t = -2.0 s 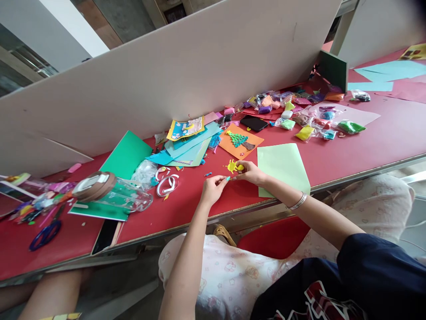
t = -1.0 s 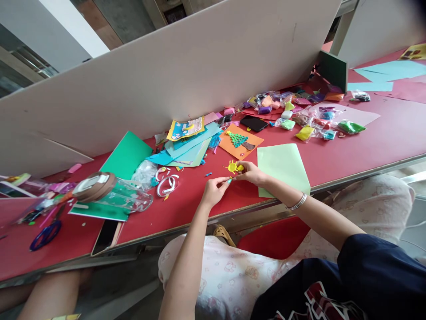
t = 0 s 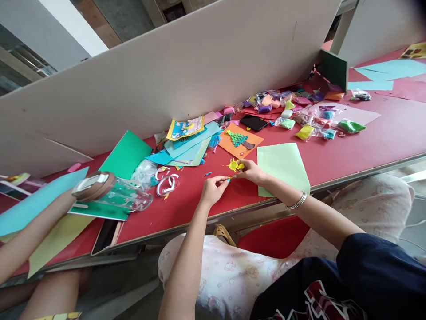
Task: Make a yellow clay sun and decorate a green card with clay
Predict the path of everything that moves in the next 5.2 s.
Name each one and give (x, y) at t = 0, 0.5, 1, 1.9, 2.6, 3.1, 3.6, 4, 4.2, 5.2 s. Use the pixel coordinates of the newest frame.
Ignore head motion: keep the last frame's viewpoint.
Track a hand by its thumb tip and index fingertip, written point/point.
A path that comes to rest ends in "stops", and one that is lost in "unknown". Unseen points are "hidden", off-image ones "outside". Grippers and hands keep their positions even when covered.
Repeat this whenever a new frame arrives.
yellow clay sun: (234, 165) (232, 166) (234, 167) (229, 174) (227, 174) (227, 174) (220, 171) (230, 160) (241, 151) (247, 158)
light green card: (282, 167) (282, 167) (282, 167) (282, 167) (282, 167) (282, 167) (283, 170) (285, 173) (269, 180) (275, 173)
small yellow clay lump: (241, 166) (240, 167) (240, 167) (238, 172) (240, 174) (240, 173) (246, 166) (281, 162) (266, 170) (267, 156)
left hand: (227, 181)/(228, 179) (231, 183)/(231, 183) (231, 181)/(234, 176) (226, 175)/(227, 178) (226, 175)/(227, 175) (224, 173)/(224, 173) (218, 172)/(216, 169) (227, 163)/(224, 162) (238, 155)/(235, 152) (244, 166)/(243, 164)
right hand: (233, 177)/(238, 169) (233, 177)/(238, 169) (241, 174)/(239, 170) (238, 178)/(235, 175) (228, 180)/(233, 184) (228, 180)/(233, 183) (240, 169)/(233, 168) (277, 162)/(267, 159) (264, 174)/(258, 177) (257, 161)/(269, 165)

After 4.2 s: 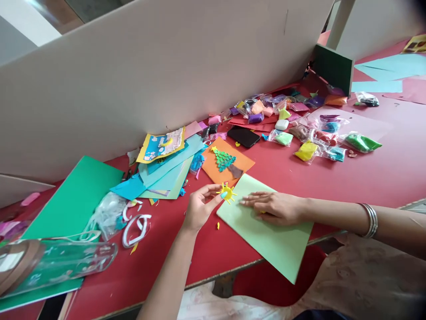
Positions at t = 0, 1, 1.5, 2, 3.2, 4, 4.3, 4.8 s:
yellow clay sun: (227, 193) (239, 198) (238, 194) (231, 193) hidden hidden hidden hidden
light green card: (268, 226) (273, 213) stops
small yellow clay lump: (262, 212) (264, 193) (262, 194) hidden hidden hidden hidden hidden
left hand: (225, 195)/(221, 187) (235, 202)/(233, 198) (229, 196)/(233, 190) (226, 197)/(232, 194) (225, 258)/(216, 240) (216, 240)/(215, 242) (208, 238)/(213, 241) (202, 223)/(211, 220)
right hand: (260, 219)/(253, 222) (250, 201)/(266, 207) (248, 202)/(263, 207) (226, 187)/(229, 191) (230, 178)/(252, 187) (228, 173)/(241, 178) (232, 172)/(243, 178) (227, 172)/(240, 178)

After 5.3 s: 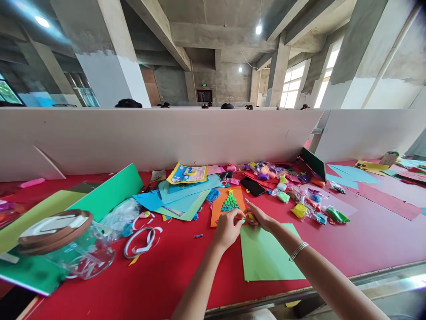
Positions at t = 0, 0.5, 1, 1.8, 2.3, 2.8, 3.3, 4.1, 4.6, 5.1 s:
yellow clay sun: (248, 216) (255, 210) (252, 211) (254, 213) (257, 218) (254, 217) (258, 216) (252, 214) (255, 218) (257, 221)
left hand: (242, 219)/(246, 218) (257, 217)/(259, 217) (251, 211)/(253, 208) (255, 215)/(254, 210) (258, 219)/(259, 212) (259, 218)/(257, 212) (261, 218)/(255, 220) (252, 214)/(250, 205) (258, 222)/(259, 210) (263, 226)/(256, 213)

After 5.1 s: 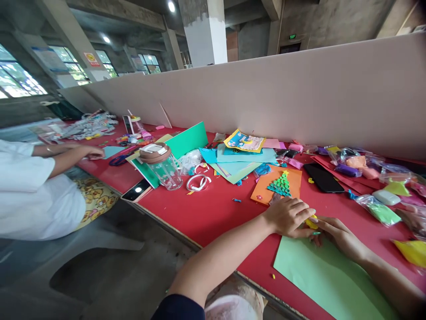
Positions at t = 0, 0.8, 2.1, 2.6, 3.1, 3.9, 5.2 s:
yellow clay sun: (311, 223) (309, 221) (308, 217) (306, 216) (307, 213) (306, 223) (306, 226)
left hand: (318, 233)/(313, 211) (309, 226)/(298, 219) (305, 223)/(294, 219) (306, 222)/(297, 214) (308, 222)/(298, 214) (307, 220)/(298, 227) (318, 240)/(293, 230)
right hand: (311, 218)/(309, 234) (310, 215)/(312, 233) (310, 217)/(311, 232) (311, 213)/(311, 229) (306, 214)/(306, 227) (310, 214)/(320, 232) (299, 231)/(305, 240)

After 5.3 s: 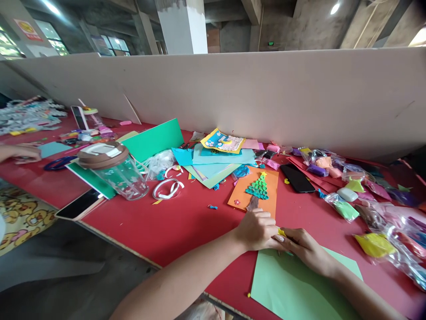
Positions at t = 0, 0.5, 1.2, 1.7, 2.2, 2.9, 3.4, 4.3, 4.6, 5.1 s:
yellow clay sun: (282, 232) (283, 227) (284, 219) (284, 227) (282, 228) (285, 227) (268, 196) (265, 198) (261, 196) (266, 204)
plastic bag of yellow clay: (374, 244) (374, 244) (374, 244) (374, 244) (374, 244) (374, 244) (374, 244) (374, 244) (374, 244) (343, 223)
left hand: (294, 249)/(269, 235) (285, 231)/(274, 230) (279, 223)/(283, 214) (289, 235)/(289, 220) (284, 226)/(278, 227) (288, 233)/(289, 223) (261, 199)/(269, 192) (261, 198)/(270, 194) (262, 199)/(267, 194) (267, 204)/(272, 201)
right hand: (276, 237)/(282, 250) (283, 226)/(289, 244) (286, 218)/(286, 237) (284, 226)/(286, 245) (285, 219)/(287, 241) (283, 227)/(280, 245) (296, 213)/(292, 217) (315, 204)/(321, 188) (339, 203)/(349, 194) unknown

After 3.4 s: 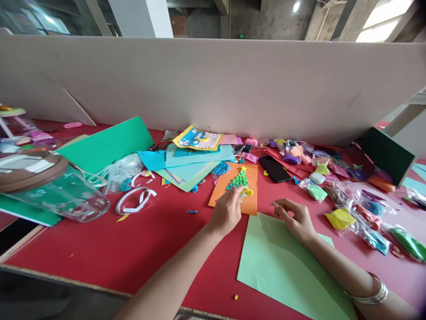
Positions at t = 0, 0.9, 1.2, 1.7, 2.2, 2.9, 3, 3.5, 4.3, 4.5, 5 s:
plastic bag of yellow clay: (340, 219) (340, 219) (340, 219) (314, 204) (286, 188) (254, 205) stops
left hand: (241, 196)/(248, 187) (240, 195)/(250, 189) (242, 195)/(247, 189) (247, 199)/(253, 195) (243, 196)/(251, 182) (241, 194)/(248, 194) (242, 196)/(250, 192) (247, 199)/(245, 195) (255, 213)/(260, 200) stops
right hand: (275, 204)/(272, 208) (292, 191)/(296, 175) (311, 187)/(318, 178) unknown

